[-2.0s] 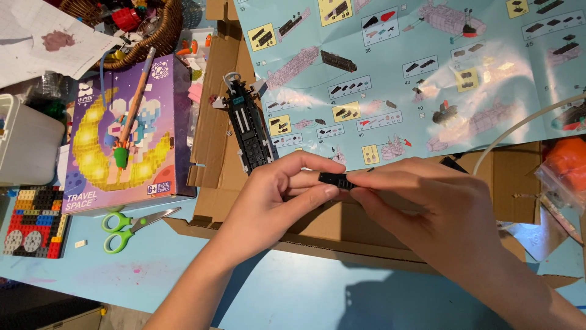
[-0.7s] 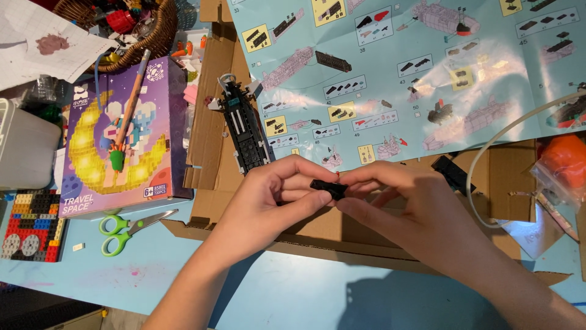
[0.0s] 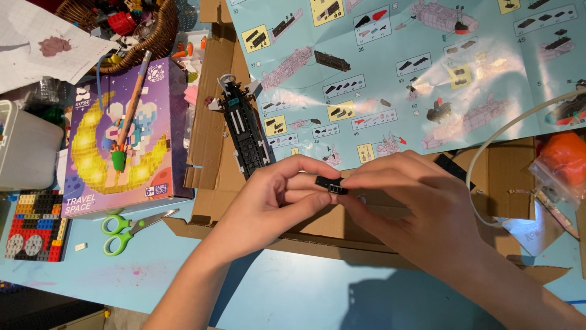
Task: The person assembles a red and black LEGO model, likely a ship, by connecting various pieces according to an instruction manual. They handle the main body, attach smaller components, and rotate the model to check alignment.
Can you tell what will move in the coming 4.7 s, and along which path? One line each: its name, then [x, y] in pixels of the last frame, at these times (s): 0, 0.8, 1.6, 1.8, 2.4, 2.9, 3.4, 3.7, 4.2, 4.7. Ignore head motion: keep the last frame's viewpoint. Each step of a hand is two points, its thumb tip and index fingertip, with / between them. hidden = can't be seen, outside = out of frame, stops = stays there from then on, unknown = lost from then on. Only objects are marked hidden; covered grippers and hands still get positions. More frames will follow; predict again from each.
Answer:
small black LEGO sub-assembly: [331, 185] [326, 192] [268, 146] [271, 146] [275, 148] [341, 187] [347, 189] [349, 193] [335, 193] [336, 199]
left hand: [328, 197]/[338, 181] [326, 199]/[329, 193] [261, 155]/[265, 148] [262, 155]/[267, 147] [266, 155]/[271, 148] [334, 195]/[332, 182] [343, 198]/[338, 192] [340, 204]/[340, 200] [328, 200]/[327, 189] [326, 210]/[328, 192]
right hand: [343, 195]/[343, 185] [339, 206]/[341, 194] [482, 170]/[485, 152] [461, 177]/[474, 187] [466, 159]/[495, 194] [386, 194]/[363, 168] [362, 198]/[349, 184] [361, 198]/[349, 187] [341, 207]/[346, 183] [348, 203]/[346, 191]

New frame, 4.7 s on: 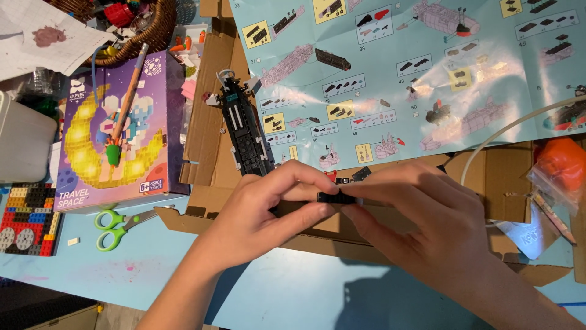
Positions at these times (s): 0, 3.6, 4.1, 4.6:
small black LEGO sub-assembly: [336, 197] [247, 131] [224, 136] [228, 150]
light blue instruction sheet: [412, 73] hidden hidden [368, 46]
left hand: [325, 207]/[328, 190] [255, 133]/[257, 126] [226, 142]/[229, 135] [229, 156]/[236, 148]

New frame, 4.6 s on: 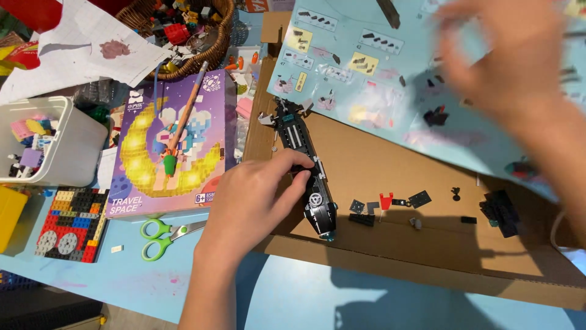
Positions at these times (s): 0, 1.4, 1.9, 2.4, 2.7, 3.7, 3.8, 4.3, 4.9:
small black LEGO sub-assembly: [300, 170] [300, 172] [300, 174] [301, 174] [302, 174] [429, 176] [438, 169] [476, 172] [465, 160]
light blue instruction sheet: [440, 78] [482, 112] stops
tiny black LEGO piece: hidden hidden [338, 89] [335, 120] [345, 144] [445, 174] [458, 167] [485, 169] [475, 169]
left hand: [303, 176]/[307, 167] [303, 177]/[305, 169] [304, 178]/[305, 171] [304, 178]/[306, 172] [306, 178]/[311, 170] [442, 188]/[445, 166] [450, 183]/[451, 160] [492, 183]/[489, 152] [475, 170]/[472, 157]
right hand: [454, 23]/[443, 18] [391, 79]/[386, 83] [342, 89]/[337, 82] [339, 121]/[347, 120] [352, 144]/[354, 152] [457, 176]/[445, 182] [471, 170]/[456, 172] [499, 164]/[486, 179] [490, 167]/[482, 178]

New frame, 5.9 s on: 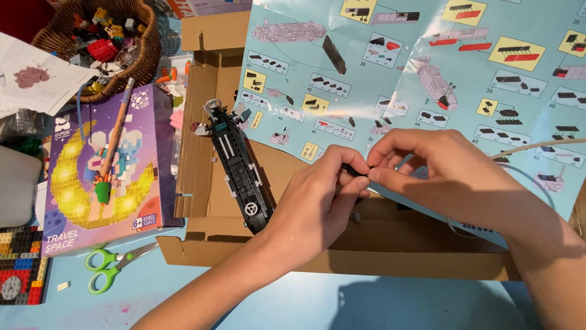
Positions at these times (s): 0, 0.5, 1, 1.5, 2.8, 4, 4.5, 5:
small black LEGO sub-assembly: [353, 171] [354, 153] [356, 150] [348, 151] [353, 153] [351, 145] [380, 173] [359, 159]
tiny black LEGO piece: [368, 162] [369, 152] [369, 148] [364, 149] hidden [368, 142] hidden hidden
left hand: [360, 179]/[362, 173] [359, 164]/[358, 149] [360, 162]/[366, 143] [353, 160]/[357, 147] [360, 167]/[368, 130] [346, 158]/[356, 136] [368, 184]/[380, 163] [346, 169]/[358, 151]
right hand: [375, 173]/[373, 180] [376, 158]/[369, 154] [375, 156]/[367, 148] [370, 155]/[367, 149] [374, 154]/[375, 147] [366, 154]/[365, 140] [372, 171]/[356, 167] [375, 163]/[373, 162]

